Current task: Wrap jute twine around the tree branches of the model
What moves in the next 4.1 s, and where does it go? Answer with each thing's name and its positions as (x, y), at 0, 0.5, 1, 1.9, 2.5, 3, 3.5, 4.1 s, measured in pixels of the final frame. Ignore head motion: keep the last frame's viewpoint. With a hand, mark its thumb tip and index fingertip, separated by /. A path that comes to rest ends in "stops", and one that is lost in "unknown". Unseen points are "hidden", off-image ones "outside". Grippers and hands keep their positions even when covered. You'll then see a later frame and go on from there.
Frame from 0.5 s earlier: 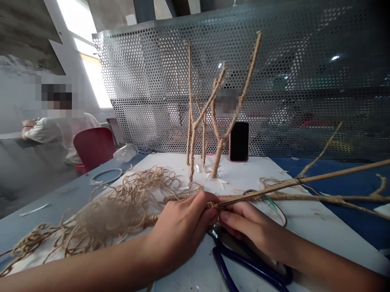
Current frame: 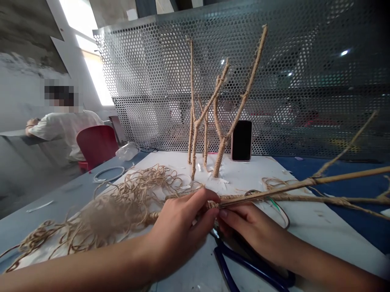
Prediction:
long forked branch partly wrapped in twine: (265, 194) (266, 182) (263, 181) (264, 201) (265, 205) (264, 203) (264, 202) (265, 209)
strand of jute twine: (213, 205) (215, 199) (216, 200) (216, 205) (217, 207) (216, 206) (217, 207) (215, 215)
left hand: (213, 212)/(217, 205) (210, 202)/(213, 199) (208, 200)/(214, 193) (212, 204)/(219, 206) (210, 209)/(213, 209) (209, 202)/(214, 208) (213, 204)/(219, 209) (211, 214)/(208, 216)
right hand: (218, 210)/(226, 233) (221, 212)/(219, 229) (222, 218)/(219, 232) (223, 222)/(230, 240) (225, 223)/(233, 243) (223, 220)/(234, 241) (225, 222)/(219, 237) (227, 232)/(216, 240)

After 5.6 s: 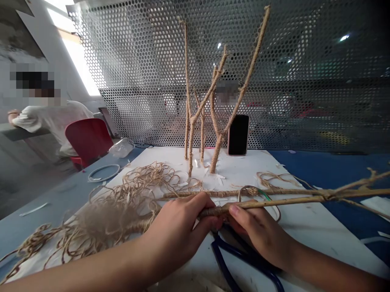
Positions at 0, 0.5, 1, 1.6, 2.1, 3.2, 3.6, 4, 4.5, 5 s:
long forked branch partly wrapped in twine: (259, 204) (256, 199) (256, 190) (259, 188) (259, 196) (260, 188) (260, 190) (260, 186) (259, 187) (257, 185)
strand of jute twine: (219, 212) (217, 207) (217, 204) (219, 201) (219, 204) (219, 205) (219, 204) stops
left hand: (216, 216)/(214, 221) (210, 211)/(209, 215) (211, 209)/(218, 208) (211, 205)/(208, 217) (210, 210)/(209, 215) (213, 210)/(218, 212) (211, 209)/(208, 219) (208, 207)/(205, 211) (207, 208)/(206, 211) (212, 206)/(209, 216)
right hand: (229, 206)/(235, 233) (225, 202)/(224, 230) (226, 196)/(230, 222) (228, 196)/(226, 222) (228, 201)/(230, 230) (229, 195)/(231, 224) unknown

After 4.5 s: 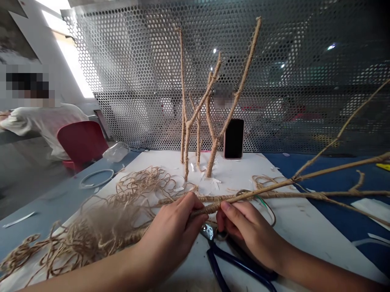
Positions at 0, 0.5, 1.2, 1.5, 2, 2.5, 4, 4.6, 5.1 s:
long forked branch partly wrapped in twine: (253, 193) (251, 191) (253, 200) (257, 204) (256, 193) (256, 190) (258, 202) (256, 202) (254, 207)
strand of jute twine: (214, 208) (215, 208) (216, 210) (219, 212) (215, 208) (214, 207) (218, 216) (214, 220) hidden
left hand: (202, 215)/(201, 218) (206, 214)/(204, 224) (206, 218)/(199, 224) (206, 221)/(202, 221) (207, 220)/(202, 217) (203, 214)/(199, 219) (207, 225)/(227, 210) (207, 229)/(218, 229) (209, 232)/(218, 226)
right hand: (223, 203)/(224, 233) (224, 205)/(225, 226) (226, 208)/(231, 231) (229, 213)/(229, 234) (224, 201)/(232, 228) (223, 199)/(229, 224) (222, 214)/(225, 237) (215, 221)/(222, 249) (214, 223)/(225, 253)

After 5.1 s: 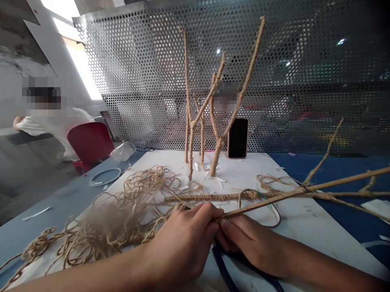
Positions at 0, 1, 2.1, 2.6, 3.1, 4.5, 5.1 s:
long forked branch partly wrapped in twine: (259, 204) (255, 201) (255, 192) (257, 199) (258, 194) (261, 192) (264, 191)
strand of jute twine: hidden hidden (215, 203) (217, 204) (220, 199) (228, 194) (232, 193)
left hand: (215, 227)/(223, 223) (216, 218)/(216, 219) (210, 208)/(214, 209) (209, 211)/(217, 209) (211, 208)/(219, 200) (188, 192)/(187, 203) (178, 184)/(176, 191)
right hand: (219, 219)/(230, 248) (215, 228)/(204, 235) (217, 213)/(218, 231) (221, 204)/(222, 231) (228, 195)/(239, 224) (237, 186)/(244, 208) (241, 187)/(250, 208)

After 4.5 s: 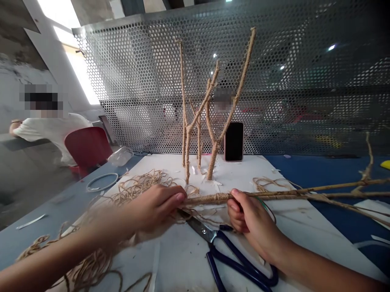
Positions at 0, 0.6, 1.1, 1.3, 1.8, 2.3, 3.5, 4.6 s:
long forked branch partly wrapped in twine: (253, 195) (256, 194) (257, 183) (267, 177) (282, 154) (243, 93) (278, 33) (280, 55)
strand of jute twine: (222, 198) (226, 196) (229, 189) (234, 190) (240, 175) (236, 144) (261, 139) (264, 138)
left hand: (182, 197)/(182, 208) (172, 189)/(171, 196) (169, 179)/(176, 186) (214, 193)/(215, 203) (230, 185)/(236, 199) (234, 147)/(250, 153) (293, 54)/(267, 94) (270, 125)/(255, 132)
right hand: (230, 189)/(237, 211) (235, 190)/(242, 211) (238, 180)/(249, 203) (243, 176)/(257, 202) (253, 151)/(270, 187) (234, 121)/(253, 151) (269, 133)/(284, 157) (275, 133)/(287, 149)

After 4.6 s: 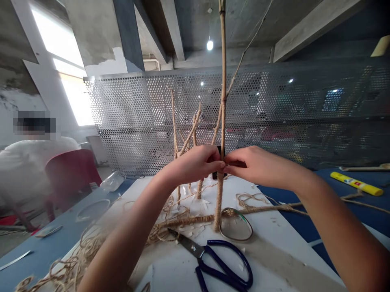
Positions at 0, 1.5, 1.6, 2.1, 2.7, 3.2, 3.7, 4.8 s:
long forked branch partly wrapped in twine: (223, 130) (236, 134) (236, 134) (233, 133) (231, 134) (229, 134) (224, 133) (220, 134)
left hand: (223, 164)/(216, 168) (232, 178)/(220, 185) (231, 178)/(219, 186) (223, 172)/(219, 176) (225, 163)/(220, 167) (223, 167)/(216, 169) (222, 162)/(216, 166) (223, 161)/(211, 167)
right hand: (225, 168)/(234, 177) (230, 168)/(229, 170) (229, 167)/(229, 169) (225, 165)/(229, 170) (223, 165)/(230, 171) (225, 172)/(232, 177) (224, 170)/(229, 177) (220, 167)/(226, 169)

